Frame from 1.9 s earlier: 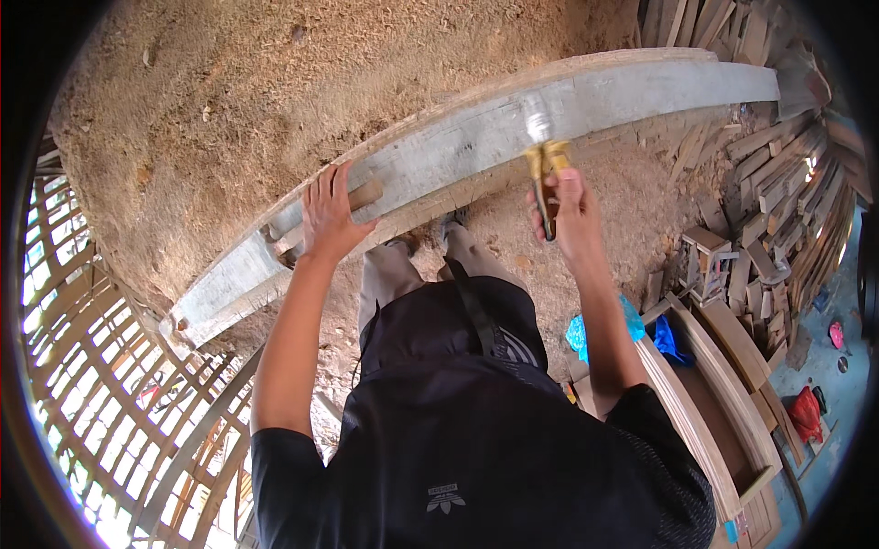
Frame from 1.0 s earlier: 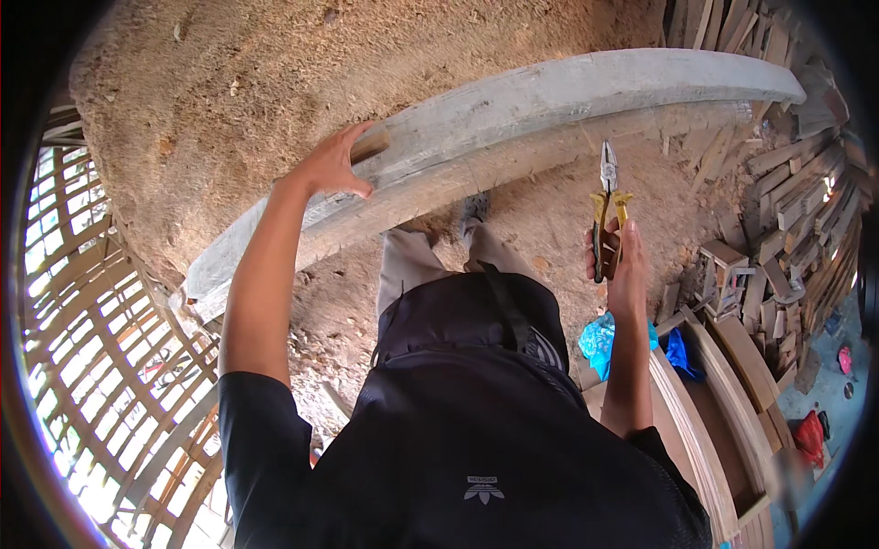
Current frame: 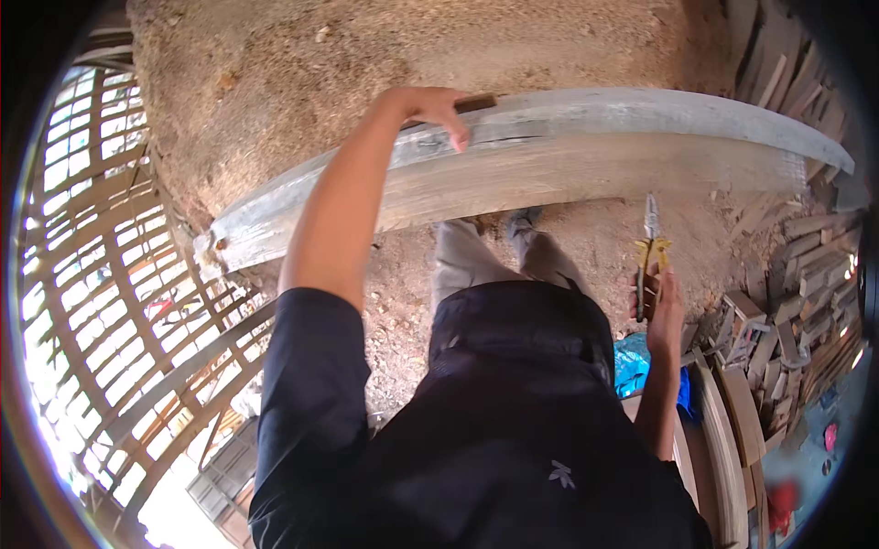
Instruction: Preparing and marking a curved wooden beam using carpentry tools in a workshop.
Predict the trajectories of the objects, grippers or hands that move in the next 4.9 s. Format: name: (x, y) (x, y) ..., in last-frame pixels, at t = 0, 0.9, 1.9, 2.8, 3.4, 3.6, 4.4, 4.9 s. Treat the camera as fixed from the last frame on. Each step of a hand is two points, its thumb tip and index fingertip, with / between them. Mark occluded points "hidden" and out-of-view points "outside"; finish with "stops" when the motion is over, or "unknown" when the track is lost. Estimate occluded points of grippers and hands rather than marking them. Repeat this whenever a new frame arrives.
yellow-handled pliers: (651, 251) (639, 229) (627, 193) (603, 198) (627, 198) (625, 193) (636, 186) (686, 154)
wooden-handled claw hammer: (457, 107) (431, 168) stops
long grey wooden plank: (522, 121) (560, 147) (561, 151) (559, 150) stops
left hand: (457, 148)/(472, 108) (480, 182)/(489, 115) stops
right hand: (673, 269)/(651, 275) (657, 245)/(639, 257) (640, 212)/(619, 227) (626, 213)/(604, 227) (625, 221)/(616, 227) (627, 215)/(634, 220) (635, 210)/(645, 216) (691, 183)/(700, 172)

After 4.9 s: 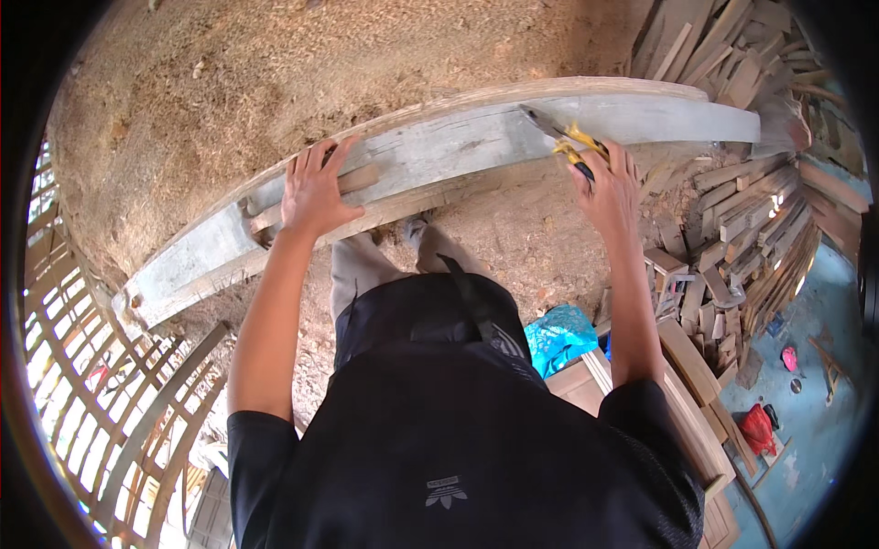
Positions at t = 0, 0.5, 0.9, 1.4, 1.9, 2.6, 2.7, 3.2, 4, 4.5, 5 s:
yellow-handled pliers: (566, 140) (555, 121) (569, 123) (569, 123) (569, 123) (569, 123) (569, 123) (585, 118) (560, 196) (541, 272) (540, 267)
wooden-handled claw hammer: (303, 202) (303, 200) (299, 199) (300, 204) (304, 254) (410, 276) (436, 257) (607, 100) (566, 187) (559, 256) (570, 269)
long grey wooden plank: (436, 148) (434, 142) (434, 136) (369, 157) (369, 157) (369, 157) (369, 157) (365, 163) (391, 167) (413, 193) (381, 165)
right hand: (576, 167)/(585, 154) (570, 148)/(572, 133) (532, 158)/(546, 129) (351, 207)/(343, 168) (342, 266)/(341, 244) (428, 300)/(438, 290) (454, 276)/(471, 261) (598, 125)/(626, 99) (563, 216)/(581, 176) (541, 280)/(570, 256) (537, 277)/(553, 269)

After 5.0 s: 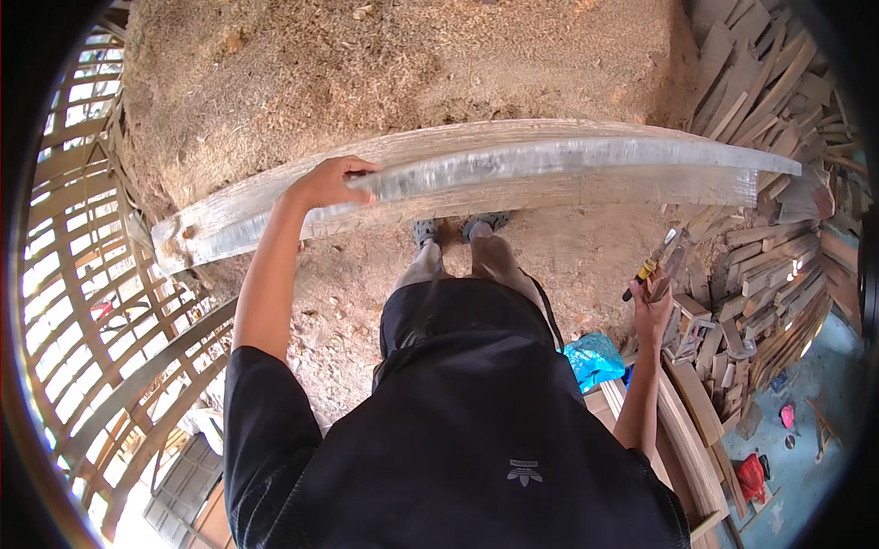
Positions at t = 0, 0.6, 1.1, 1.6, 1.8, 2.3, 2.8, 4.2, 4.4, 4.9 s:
yellow-handled pliers: (648, 268) (590, 199) (593, 180) stops
wooden-handled claw hammer: (665, 274) (582, 216) (586, 200) (553, 240) (530, 239) (490, 245) (484, 260) (509, 231) (498, 217) (459, 207)
long grey wooden plank: (494, 163) (497, 158) (422, 173) (422, 173) (422, 173) (422, 173) (422, 173) (477, 157) stops
left hand: (369, 206)/(379, 167) (369, 202)/(360, 162) (331, 237)/(291, 211) (357, 273)/(352, 268) (362, 276)/(359, 273) (338, 291)/(340, 314) (344, 279)/(335, 278) (387, 196)/(361, 161) stops
right hand: (633, 281)/(644, 276) (611, 224)/(609, 204) (621, 205)/(611, 193) (584, 251)/(577, 235) (552, 255)/(552, 237) (502, 260)/(511, 240) (497, 281)/(512, 263) (527, 248)/(537, 224) (514, 227)/(512, 201) (477, 210)/(461, 193)

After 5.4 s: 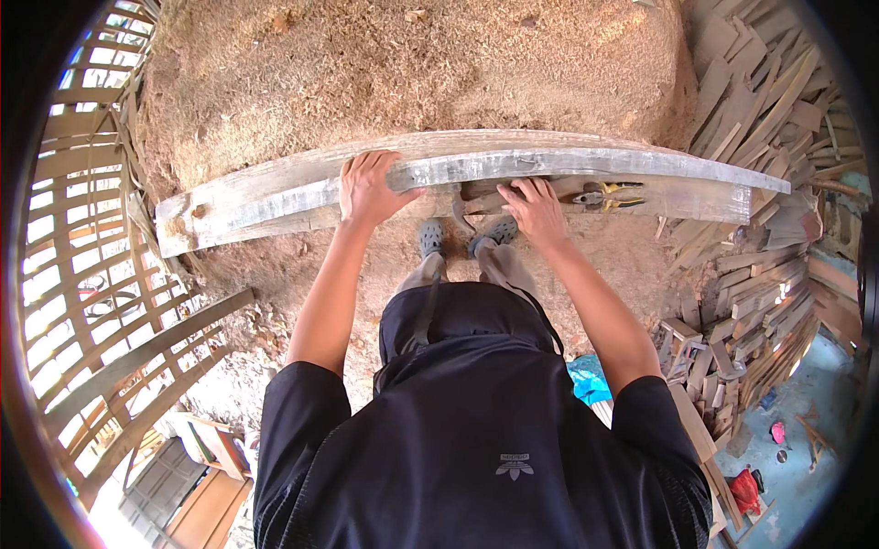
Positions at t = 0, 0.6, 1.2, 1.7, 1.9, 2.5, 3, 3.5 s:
long grey wooden plank: (494, 165) (483, 31) stops
left hand: (422, 191)/(396, 157) (407, 198)/(376, 149) (391, 315)/(397, 324) (410, 365)/(399, 342) (435, 355)/(436, 356) (537, 356)/(513, 345) (669, 355)/(659, 344) (705, 335)/(693, 327)
right hand: (510, 209)/(501, 189) (535, 284)/(552, 260) (534, 343)/(549, 333) (506, 424)/(511, 422) (489, 436)/(490, 434) (519, 412)/(521, 411) (552, 397)/(551, 395) (600, 382)/(593, 381)

